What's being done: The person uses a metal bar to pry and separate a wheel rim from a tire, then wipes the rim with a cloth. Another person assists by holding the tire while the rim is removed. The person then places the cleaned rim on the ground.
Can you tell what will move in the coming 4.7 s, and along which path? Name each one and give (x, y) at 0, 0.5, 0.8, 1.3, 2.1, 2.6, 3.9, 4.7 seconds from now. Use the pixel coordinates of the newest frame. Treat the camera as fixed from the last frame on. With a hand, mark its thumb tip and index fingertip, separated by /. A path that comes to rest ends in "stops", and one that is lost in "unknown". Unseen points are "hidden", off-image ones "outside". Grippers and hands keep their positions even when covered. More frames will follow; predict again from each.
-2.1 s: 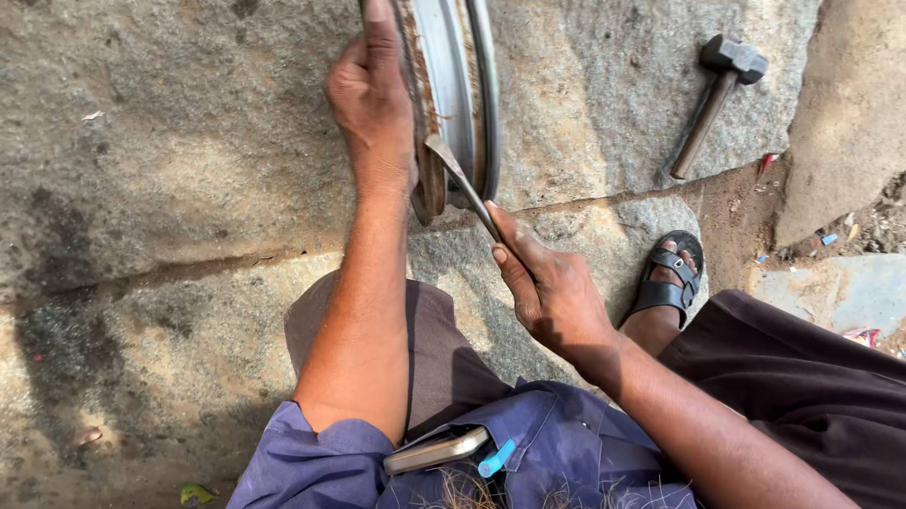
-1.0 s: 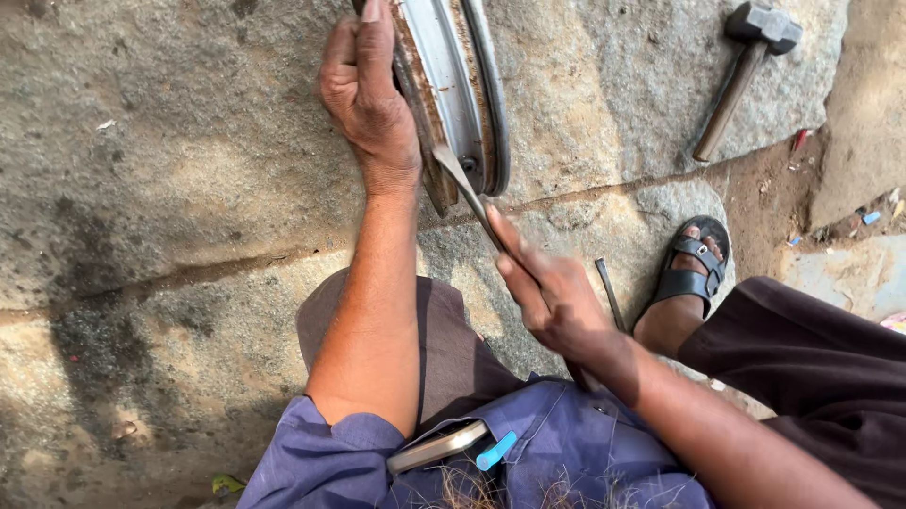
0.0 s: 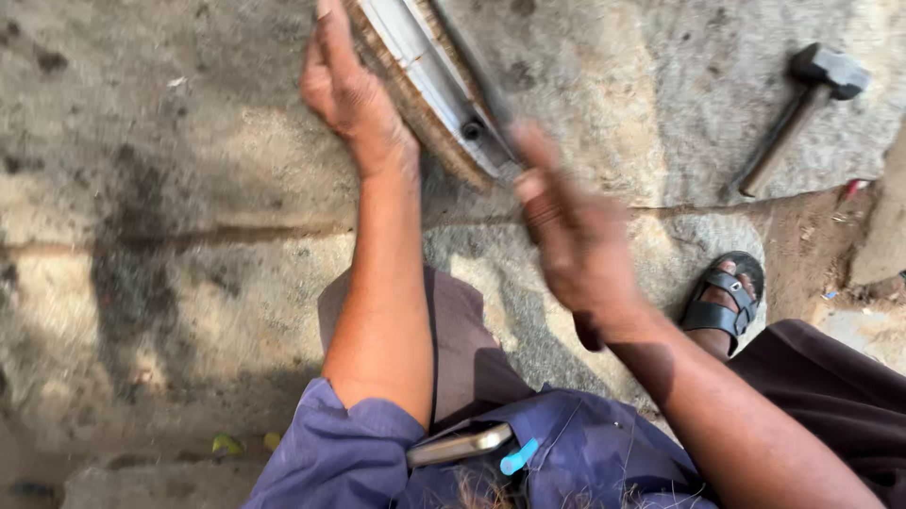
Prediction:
long flat screwdriver with reddish handle: (538, 198) (520, 209) (526, 184) (522, 175) (517, 164) (510, 163) (520, 178) (539, 156)
left hand: (330, 11)/(354, 12) (330, 18)/(365, 33) (331, 19)/(363, 19) (330, 21)/(363, 27) (331, 13)/(367, 5) (338, 13)/(378, 33) (342, 22)/(379, 27) (334, 15)/(379, 46)
right hand: (532, 185)/(534, 126) (505, 182)/(500, 133) (514, 181)/(504, 139) (523, 174)/(508, 137) (505, 183)/(498, 152) (496, 181)/(474, 162) (502, 166)/(509, 133) (510, 185)/(504, 153)

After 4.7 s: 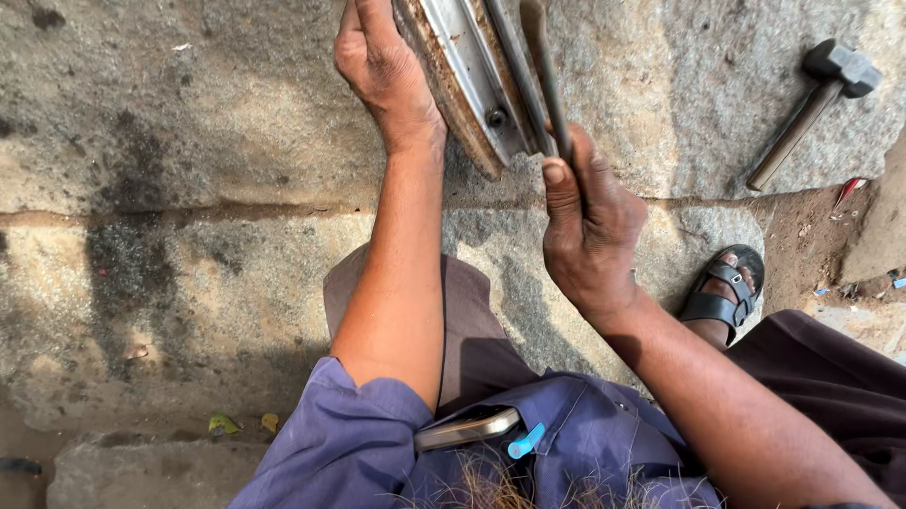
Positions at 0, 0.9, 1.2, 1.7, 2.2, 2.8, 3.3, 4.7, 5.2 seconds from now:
silver metal wheel rim: (459, 59) (459, 52) (477, 53) (490, 68) (534, 79) (557, 82) (559, 71) (549, 99) (536, 103)
long flat screwdriver with reddish handle: (563, 153) (530, 189) (529, 165) (551, 260) (574, 237) (576, 235) (587, 169) (598, 296) (588, 244)
left hand: outside/(404, 31) (368, 4)/(411, 14) (389, 2)/(421, 16) (420, 4)/(450, 2) outside/(495, 30) (509, 1)/outside (503, 27)/(534, 41) (485, 15)/(505, 50) (491, 4)/(503, 64)
right hand: (532, 180)/(527, 148) (518, 198)/(517, 179) (500, 133)/(485, 166) (536, 208)/(508, 190) (558, 235)/(543, 181) (571, 211)/(565, 149) (571, 167)/(563, 105) (575, 249)/(572, 189) (579, 249)/(566, 187)

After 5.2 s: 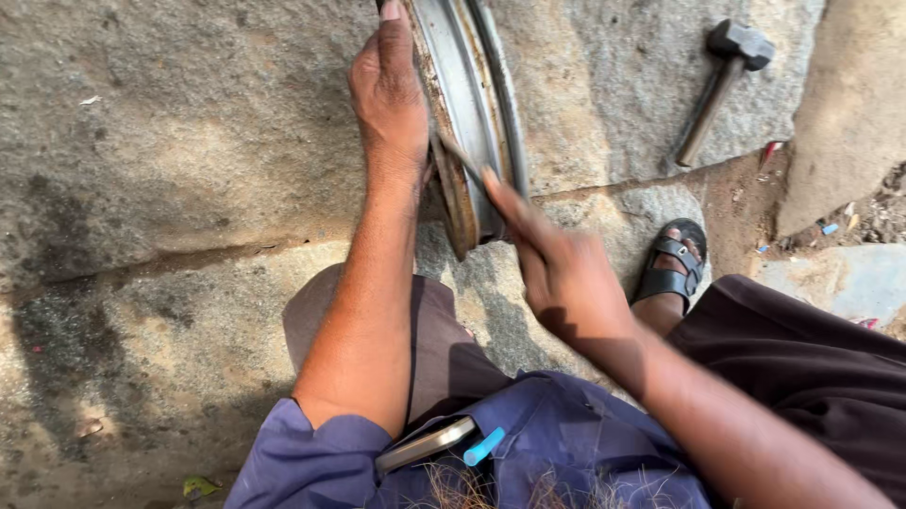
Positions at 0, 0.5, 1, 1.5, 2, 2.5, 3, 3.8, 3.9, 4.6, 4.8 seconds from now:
silver metal wheel rim: (460, 113) (435, 59) (435, 62) (442, 73) (433, 66) (435, 71) (440, 80) (433, 73) (430, 64) (437, 91) (441, 108)
long flat screwdriver with reddish handle: (531, 243) (514, 189) (530, 219) (553, 275) (584, 226) (593, 232) (555, 261) (529, 212) (513, 165) (535, 187) (547, 206)
left hand: (395, 26)/(422, 79) (381, 27)/(415, 78) (364, 55)/(424, 80) (370, 44)/(413, 94) (412, 29)/(411, 84) (344, 38)/(397, 71) (376, 36)/(413, 79) (383, 30)/(416, 83) (382, 35)/(423, 66) (388, 36)/(429, 84) (425, 41)/(441, 99)
right hand: (524, 249)/(500, 191) (506, 201)/(488, 142) (500, 190)/(477, 121) (513, 227)/(491, 160) (599, 188)/(585, 154) (566, 233)/(565, 181) (517, 230)/(500, 167) (510, 198)/(502, 137) (517, 198)/(507, 142) (510, 197)/(496, 145) (520, 203)/(513, 149)

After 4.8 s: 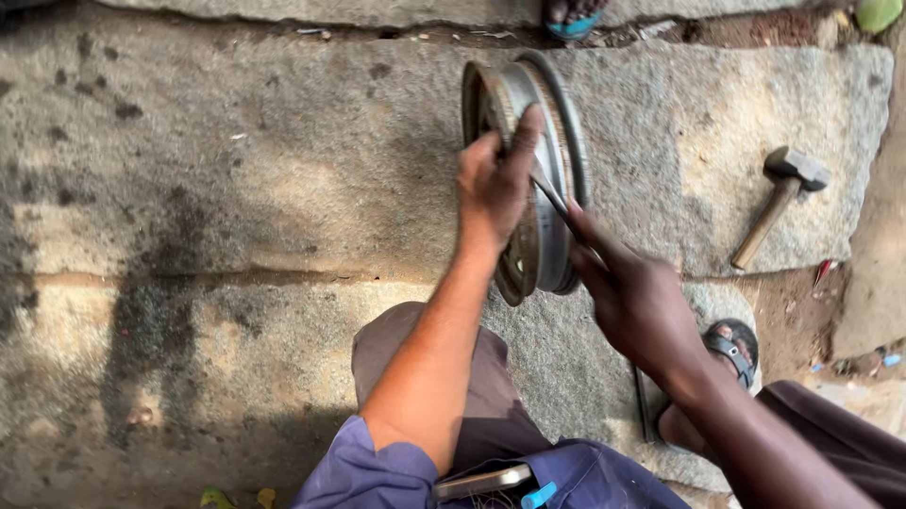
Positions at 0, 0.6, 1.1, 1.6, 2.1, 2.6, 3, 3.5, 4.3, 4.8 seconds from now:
silver metal wheel rim: (529, 173) (538, 136) (541, 141) (545, 124) (560, 133) (525, 117) (480, 109) (468, 110) (569, 112) (580, 111)
long flat screwdriver with reddish handle: (609, 266) (706, 324) (601, 320) (666, 306) (785, 299) (636, 305) (645, 293) (689, 273) (674, 270) (674, 270)
left hand: (529, 121)/(528, 165) (555, 122)/(538, 155) (542, 116)/(516, 152) (539, 109)/(429, 62) (568, 59)/outside (509, 33)/outside (425, 8)/(425, 3) outside (569, 36)/outside (611, 25)/outside
right hand: (584, 260)/(582, 213) (691, 313)/(688, 290) (604, 307)/(607, 284) (588, 314)/(600, 272) (662, 310)/(663, 280) (584, 306)/(592, 288) (585, 301)/(606, 277) (566, 306)/(595, 271) (541, 327)/(535, 303) (779, 272)/(791, 227)

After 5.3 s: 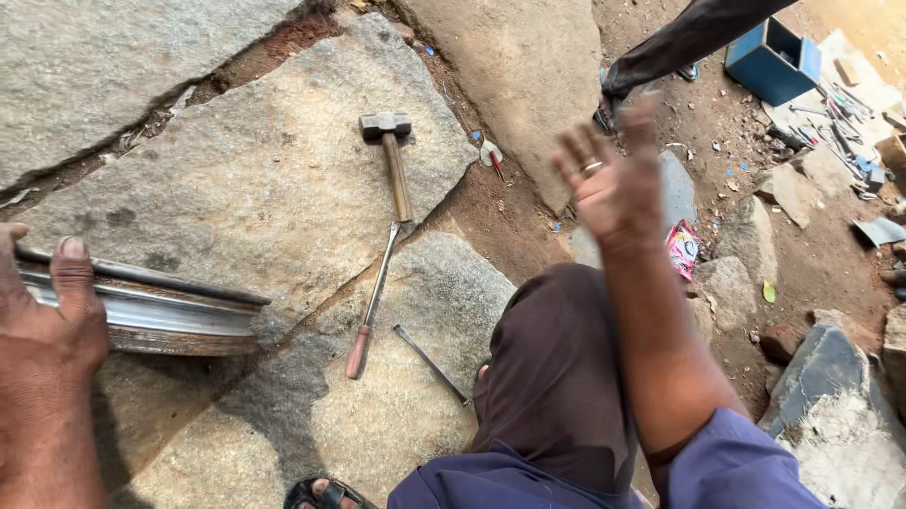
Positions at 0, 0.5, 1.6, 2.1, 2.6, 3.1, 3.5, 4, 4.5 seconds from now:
silver metal wheel rim: (172, 263) (170, 268) (182, 275) (193, 262) (190, 284) (176, 311) (193, 248) (219, 242) (162, 282)
dark blue cloth: hidden (637, 131) (203, 356) (165, 353) (150, 198) (199, 199) (146, 140) (101, 195) (72, 206)
right hand: (648, 110)/(622, 115) (649, 87)/(627, 66) (203, 340)/(167, 306) (194, 326)/(184, 289) (178, 206)/(167, 180) (231, 213)/(217, 209) (197, 246)/(188, 214) (152, 234)/(173, 215) (148, 251)/(146, 228)

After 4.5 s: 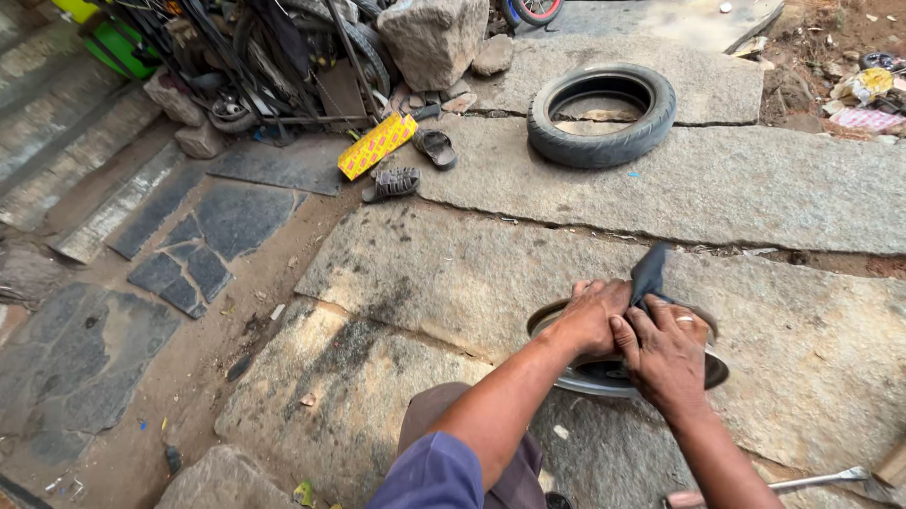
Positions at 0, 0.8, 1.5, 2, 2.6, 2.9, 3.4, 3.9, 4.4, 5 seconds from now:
silver metal wheel rim: (623, 346) (658, 342) (667, 359) (678, 366) (623, 346) (603, 336) (663, 356) (650, 354) (657, 361) (625, 353)
dark blue cloth: (648, 283) (752, 329) (767, 372) (776, 363) (717, 390) (714, 430) (781, 416) (809, 374) (750, 375) (699, 391)
left hand: (616, 338)/(625, 284) (685, 358)/(712, 263) (675, 365)/(694, 263) (677, 368)/(687, 265) (612, 353)/(638, 290) (616, 341)/(651, 296) (647, 354)/(677, 307) (660, 366)/(681, 309) (655, 361)/(689, 314) (638, 366)/(684, 307)
right hand: (649, 330)/(657, 320) (736, 343)/(741, 342) (761, 372)/(759, 369) (795, 372)/(759, 377) (717, 398)/(721, 402) (721, 388)/(727, 388) (720, 361)/(725, 357) (727, 374)/(725, 361) (706, 344)/(716, 337) (686, 360)/(696, 346)

